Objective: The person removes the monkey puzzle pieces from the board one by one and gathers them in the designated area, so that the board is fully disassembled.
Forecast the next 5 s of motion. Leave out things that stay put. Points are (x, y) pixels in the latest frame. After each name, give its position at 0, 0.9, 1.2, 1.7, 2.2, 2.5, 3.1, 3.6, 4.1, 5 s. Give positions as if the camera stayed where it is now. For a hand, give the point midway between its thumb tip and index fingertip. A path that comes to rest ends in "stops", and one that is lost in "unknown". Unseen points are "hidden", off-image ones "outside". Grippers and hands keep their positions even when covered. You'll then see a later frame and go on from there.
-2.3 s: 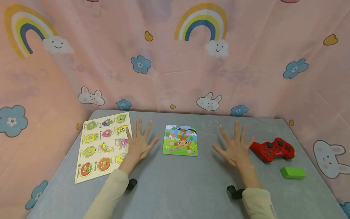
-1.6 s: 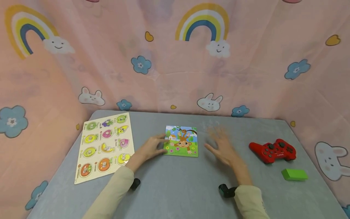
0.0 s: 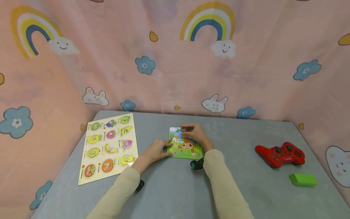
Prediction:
puzzle corner piece with sky and leaves: (175, 132) (175, 131) (175, 131) (175, 131) (175, 131) (176, 131) (177, 132) (177, 132) (177, 133) (185, 133)
right hand: (185, 130) (180, 133) (179, 133) (179, 133) (179, 134) (179, 133) (180, 133) (181, 132) (184, 132) (193, 133)

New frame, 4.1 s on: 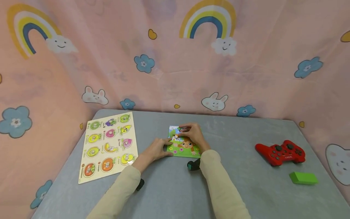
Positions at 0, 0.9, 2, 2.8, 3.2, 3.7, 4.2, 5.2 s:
puzzle corner piece with sky and leaves: (177, 131) (185, 132) (199, 133) (206, 132) (206, 133) (206, 132) (206, 133) hidden
right hand: (184, 130) (193, 132) (207, 132) (213, 131) (214, 131) (214, 132) (214, 132) (198, 129)

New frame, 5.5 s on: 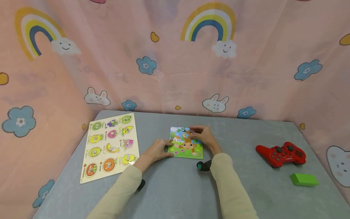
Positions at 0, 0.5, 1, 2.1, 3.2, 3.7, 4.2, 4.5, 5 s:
puzzle edge piece with branch and monkey tail: (186, 132) (186, 132) (186, 131) (186, 133) (193, 132) (201, 132) (210, 133) (216, 133) (220, 134)
right hand: (194, 131) (190, 133) (188, 134) (190, 133) (200, 131) (206, 132) (217, 132) (223, 132) (226, 133)

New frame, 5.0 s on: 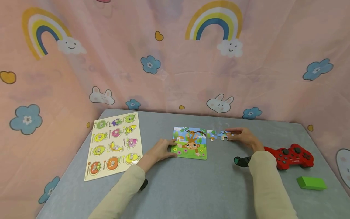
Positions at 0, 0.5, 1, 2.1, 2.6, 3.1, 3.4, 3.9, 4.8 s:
right hand: (231, 134) (232, 135) (232, 135) (235, 132) (226, 132) (212, 133) (206, 134) stops

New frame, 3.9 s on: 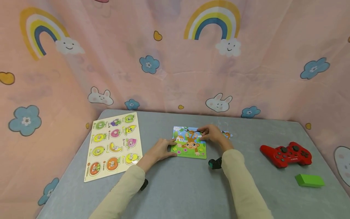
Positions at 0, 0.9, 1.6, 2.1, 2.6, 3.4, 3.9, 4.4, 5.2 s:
puzzle corner piece with curved branch: (200, 132) (200, 132) (200, 133) (201, 133) (205, 134) (216, 135) (225, 135) (235, 135) (239, 136)
right hand: (203, 134) (203, 134) (205, 132) (206, 133) (211, 133) (223, 134) (231, 133) (241, 133) (245, 135)

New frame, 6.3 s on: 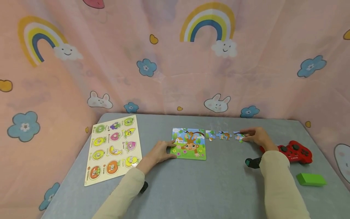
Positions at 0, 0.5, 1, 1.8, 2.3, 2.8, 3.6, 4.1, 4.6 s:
right hand: (246, 135) (246, 131) (227, 132) (192, 135) (187, 139) (185, 141) (185, 140) (184, 141) (188, 139)

